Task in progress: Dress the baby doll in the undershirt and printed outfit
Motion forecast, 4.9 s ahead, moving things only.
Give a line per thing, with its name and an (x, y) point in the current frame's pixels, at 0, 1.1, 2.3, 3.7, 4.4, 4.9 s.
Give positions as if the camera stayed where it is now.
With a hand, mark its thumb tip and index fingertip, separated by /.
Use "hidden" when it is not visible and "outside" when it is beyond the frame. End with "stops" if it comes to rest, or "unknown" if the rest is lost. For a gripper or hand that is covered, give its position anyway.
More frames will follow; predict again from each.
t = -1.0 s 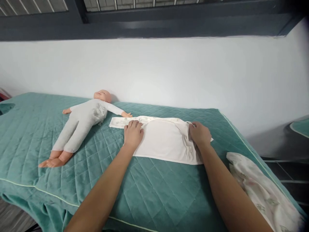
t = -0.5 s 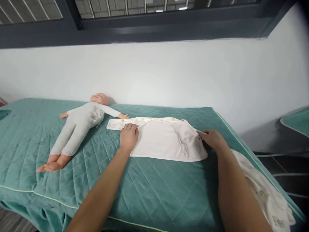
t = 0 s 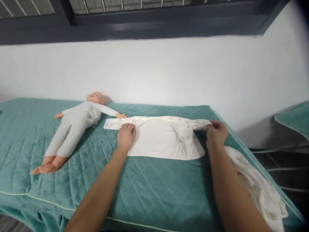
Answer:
left hand: (134, 127)/(136, 126) (134, 125)/(133, 123) (125, 141)/(126, 140) (124, 144)/(125, 138) (128, 144)/(132, 138) (132, 122)/(132, 121)
right hand: (209, 124)/(210, 120) (189, 125)/(188, 120) (149, 131)/(148, 125) (142, 126)/(142, 118) (141, 129)/(140, 124) (136, 127)/(140, 120)

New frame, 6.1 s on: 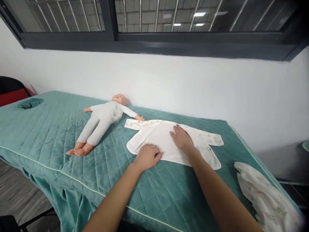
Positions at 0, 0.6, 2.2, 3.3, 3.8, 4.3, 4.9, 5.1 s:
white printed baby shirt: (169, 141) (173, 135) (173, 135) (154, 143) (155, 142) (156, 143) (155, 141) (155, 139)
baby doll with white cloth body: (106, 115) (106, 115) (177, 134) (177, 135) (179, 137) stops
left hand: (162, 152)/(157, 158) (118, 126)/(119, 123) (171, 135)/(167, 129) (151, 128)/(151, 128) (143, 125)/(145, 125) (144, 124)/(146, 125) (146, 125)/(145, 124) (147, 125)/(145, 125)
right hand: (172, 131)/(174, 126) (155, 145)/(156, 133) (182, 115)/(186, 112) (151, 124)/(152, 120) (150, 126)/(155, 124) (151, 127)/(156, 125) (164, 122)/(163, 119) (193, 123)/(191, 121)

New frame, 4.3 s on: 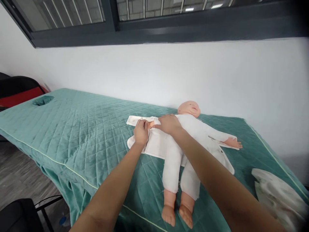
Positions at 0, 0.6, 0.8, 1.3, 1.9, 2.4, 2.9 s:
white printed baby shirt: (158, 142) (158, 139) (158, 138) (160, 139) (195, 155) (170, 125) (169, 125)
baby doll with white cloth body: (185, 137) (185, 137) (185, 135) (183, 135) (173, 140) (172, 136) (171, 135)
left hand: (147, 122)/(149, 123) (149, 123)/(148, 121) (150, 123)/(148, 123) (160, 123)/(161, 122) (180, 119)/(185, 120) (160, 135)/(155, 126) (159, 135)/(156, 135)
right hand: (154, 124)/(160, 123) (168, 120)/(168, 116) (202, 121)/(200, 119) (203, 125)/(202, 123) (186, 130)/(185, 120) stops

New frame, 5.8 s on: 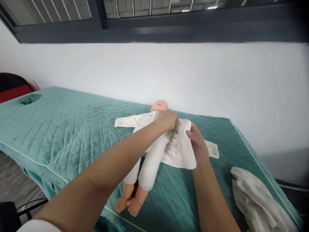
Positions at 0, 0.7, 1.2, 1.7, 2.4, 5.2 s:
white printed baby shirt: (178, 142) (156, 137) (154, 134) (149, 136) (149, 136) (167, 147)
left hand: (172, 125)/(175, 118) (170, 123)/(175, 121) (157, 111)/(161, 108) (130, 141)/(135, 137) (134, 156)/(136, 152) (118, 138)/(118, 149)
right hand: (186, 130)/(184, 123) (169, 137)/(165, 131) (172, 138)/(167, 133) (174, 135)/(173, 130) (171, 159)/(171, 154) (179, 158)/(176, 171)

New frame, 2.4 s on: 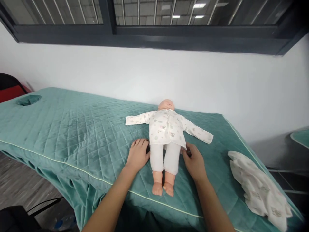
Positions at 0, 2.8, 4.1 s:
white printed baby shirt: (167, 128) (184, 135) (182, 117)
baby doll with white cloth body: (166, 135) (166, 135) (167, 125)
left hand: (149, 148)/(150, 145) (136, 132)/(136, 142) (161, 127)/(158, 120)
right hand: (182, 148)/(181, 144) (191, 145)/(188, 156) (179, 126)/(180, 122)

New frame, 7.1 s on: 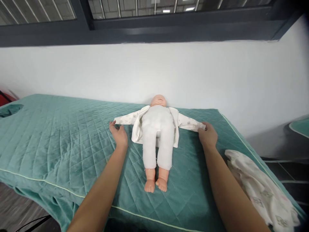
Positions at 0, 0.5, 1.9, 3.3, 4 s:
white printed baby shirt: (175, 124) (177, 125) (178, 129) (177, 131) (180, 133)
right hand: (201, 129)/(201, 123) (208, 130)/(209, 120) (185, 148)/(185, 138) (183, 151)/(183, 140) (190, 146)/(190, 146)

